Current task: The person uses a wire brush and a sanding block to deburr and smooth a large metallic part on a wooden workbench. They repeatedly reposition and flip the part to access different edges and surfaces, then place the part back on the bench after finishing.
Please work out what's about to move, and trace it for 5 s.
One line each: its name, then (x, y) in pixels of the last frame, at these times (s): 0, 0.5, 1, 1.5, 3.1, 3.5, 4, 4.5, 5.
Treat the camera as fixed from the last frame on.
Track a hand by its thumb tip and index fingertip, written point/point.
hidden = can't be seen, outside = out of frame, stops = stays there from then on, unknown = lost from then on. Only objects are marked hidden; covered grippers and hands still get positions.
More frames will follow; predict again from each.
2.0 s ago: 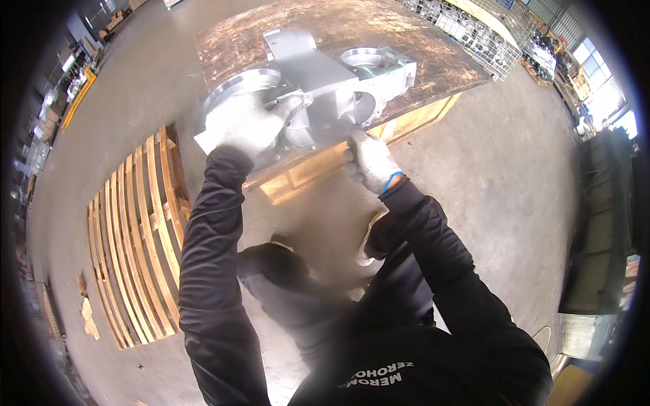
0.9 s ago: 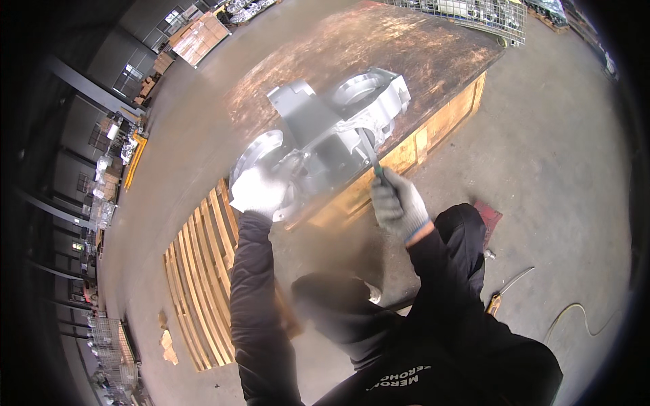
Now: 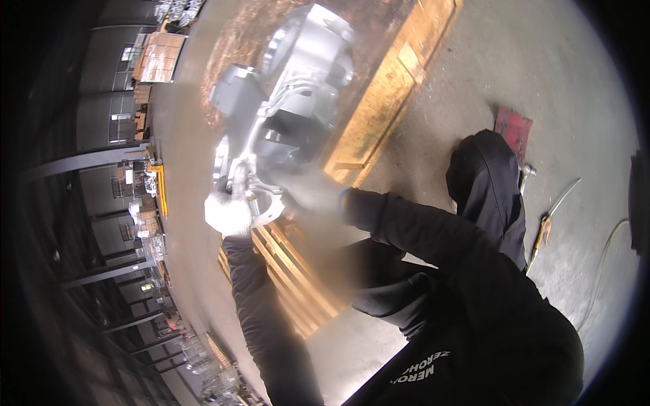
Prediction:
flat file with green handle: (274, 175) (282, 178) (283, 175) (291, 179) (308, 165) (290, 168) (279, 190) (273, 165) (280, 156)
right hand: (277, 177)/(271, 185) (280, 176)/(276, 195) (287, 177)/(290, 189) (311, 189)/(300, 186) (309, 174)/(298, 171) (302, 178)/(295, 177) (287, 194)/(276, 198) (279, 175)/(279, 171) (289, 166)/(290, 164)

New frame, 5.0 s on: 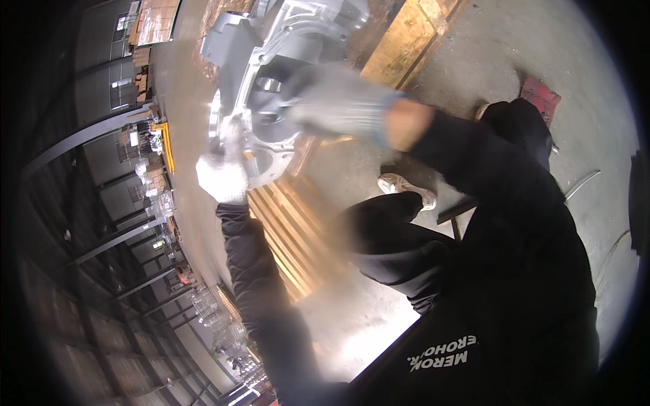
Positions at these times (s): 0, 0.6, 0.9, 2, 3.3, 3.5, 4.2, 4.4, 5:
flat file with green handle: (279, 110) (308, 120) (305, 133) (302, 122) (329, 113) (321, 103) (318, 113) (295, 123) (293, 123)
left hand: (236, 124)/(231, 134) (268, 162)/(253, 155) (308, 138)/(318, 126) (318, 132)/(342, 128) (323, 120)/(367, 112) (342, 108)/(374, 104) (223, 128)/(225, 119) (213, 129)/(240, 131) (220, 131)/(240, 136)
right hand: (290, 121)/(292, 118) (307, 130)/(306, 124) (304, 148)/(301, 135) (337, 141)/(328, 126) (366, 120)/(362, 107) (354, 128)/(348, 114) (357, 128)/(330, 111) (320, 125)/(294, 114) (314, 124)/(283, 113)

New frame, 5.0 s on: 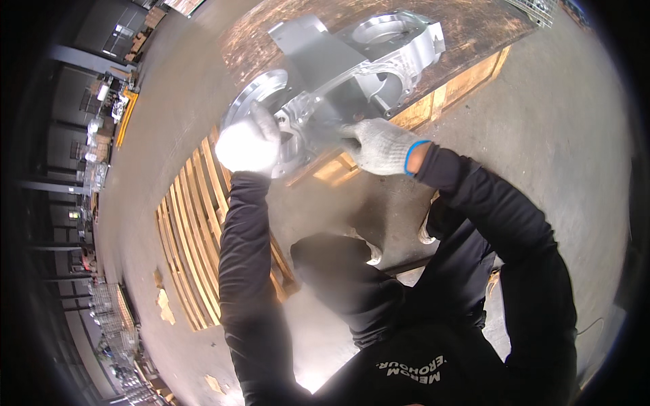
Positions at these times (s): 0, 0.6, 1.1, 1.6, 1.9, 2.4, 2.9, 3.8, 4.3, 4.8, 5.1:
large silver metal casting: (333, 81) (332, 81) (332, 79) (331, 82) (330, 78) (333, 80) (334, 78) (323, 83) (286, 87) (243, 84) (235, 79)
flat file with green handle: (335, 132) (329, 127) (346, 134) (328, 134) (322, 131) (366, 158) (339, 133) (509, 181) (500, 235) (494, 231) (494, 231)
left hand: (261, 105)/(266, 123) (259, 105)/(257, 107) (259, 104)/(257, 119) (268, 107)/(266, 119) (267, 101)/(267, 123) (229, 104)/(224, 100) (252, 125)/(245, 120) (227, 137)/(226, 131) (211, 141)/(204, 131) (213, 134)/(204, 128) (212, 129)/(204, 121)
right hand: (354, 141)/(330, 121) (363, 146)/(343, 130) (361, 147)/(352, 139) (347, 147)/(335, 136) (343, 136)/(334, 129) (396, 199)/(392, 178) (372, 174)/(364, 150) (498, 205)/(503, 203) (486, 245)/(488, 245) (464, 288)/(469, 285) (437, 296)/(439, 290)

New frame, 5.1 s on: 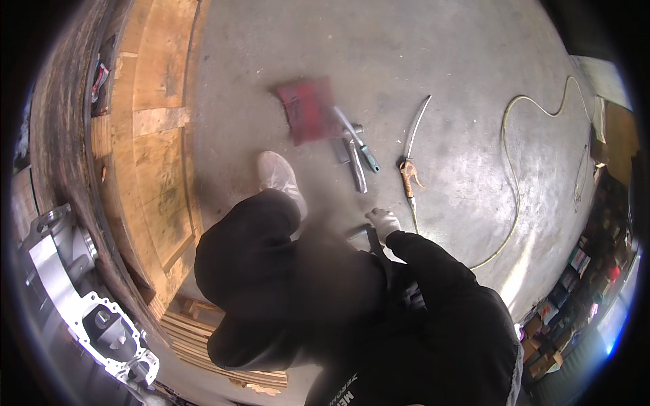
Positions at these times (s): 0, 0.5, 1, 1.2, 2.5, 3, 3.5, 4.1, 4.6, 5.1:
large silver metal casting: (89, 310) (99, 282) (96, 314) (101, 330) (103, 349) (104, 340) (106, 354) (99, 333) (99, 340) (97, 333)
small blue-handled deburring tool: hidden hidden (246, 79) (160, 275) (142, 352) (108, 343) (76, 330) (75, 298) (102, 330) (34, 197)
left hand: (122, 358)/(116, 354) (137, 369)/(130, 364) (133, 355)/(128, 357) (138, 359)/(134, 360) (141, 375)/(134, 361) (140, 371)/(135, 361) (122, 367)/(122, 359) (129, 347)/(127, 345) (129, 352)/(129, 352) (133, 360)/(128, 357)
right hand: (374, 227)/(371, 219) (371, 212)/(375, 206) (233, 102)/(232, 70) (170, 278)/(154, 269) (145, 363)/(146, 349) (163, 326)/(165, 313) (82, 344)/(69, 319) (77, 305)/(73, 287) (108, 336)/(96, 321) (34, 211)/(31, 196)

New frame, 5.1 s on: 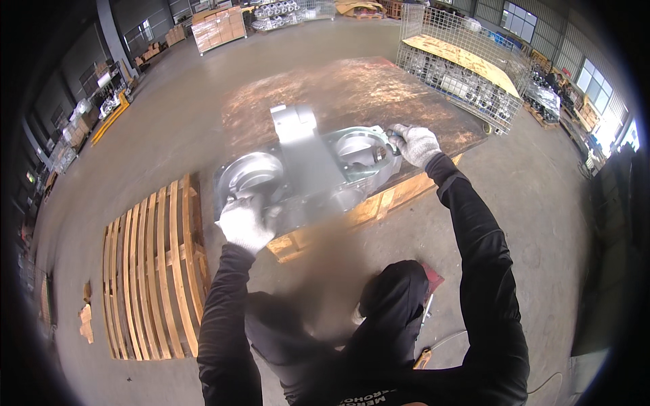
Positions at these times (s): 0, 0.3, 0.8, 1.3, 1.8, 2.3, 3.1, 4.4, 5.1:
large silver metal casting: (310, 175) (310, 170) (311, 169) (311, 171) (312, 173) (310, 175) (306, 175) (306, 173) (299, 192)
small blue-handled deburring tool: (396, 138) (391, 131) (389, 130) (410, 155) (412, 167) (405, 168) (377, 190) (322, 211) (254, 165)
left hand: (275, 206)/(260, 197) (272, 211)/(259, 207) (272, 211)/(256, 209) (267, 210)/(257, 206) (275, 206)/(263, 203) (279, 203)/(265, 204) (284, 200)/(269, 202) (286, 201)/(270, 202) (288, 202)/(274, 192)
right hand: (390, 138)/(390, 130) (385, 131)/(385, 125) (385, 133)/(383, 126) (410, 163)/(406, 154) (408, 167)/(410, 160) (399, 168)/(407, 167) (374, 189)/(383, 183) (317, 206)/(329, 200) (244, 168)/(243, 151)

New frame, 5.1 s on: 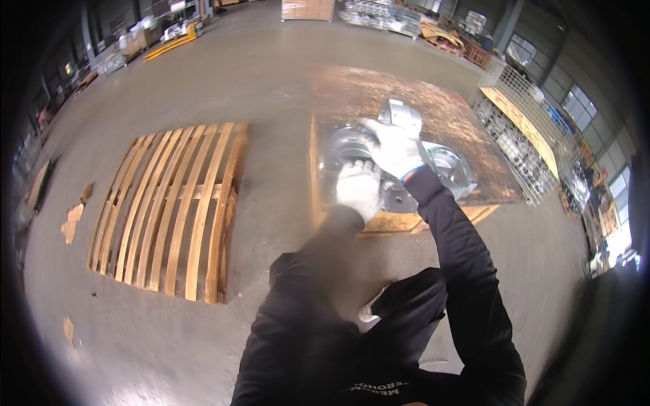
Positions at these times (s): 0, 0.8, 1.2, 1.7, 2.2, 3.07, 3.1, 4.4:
large silver metal casting: (398, 178) (370, 160) (371, 161) (386, 163) (400, 171) (384, 167) (386, 166) (384, 179)
small blue-handled deburring tool: (372, 138) hidden hidden hidden (459, 171) (458, 157) (459, 158) (459, 199)
left hand: (387, 182)/(374, 169) (392, 184)/(379, 167) (389, 190)/(381, 173) (383, 178)/(377, 158) (341, 141)/(326, 127) (298, 133)/(305, 144) (300, 131)/(307, 143) (278, 176)/(273, 170)
right hand: (363, 136)/(364, 122) (339, 130)/(341, 125) (344, 145)/(340, 140) (349, 166)/(350, 159) (452, 171)/(455, 159) (454, 152)/(458, 163) (455, 154)/(459, 165) (456, 191)/(465, 184)

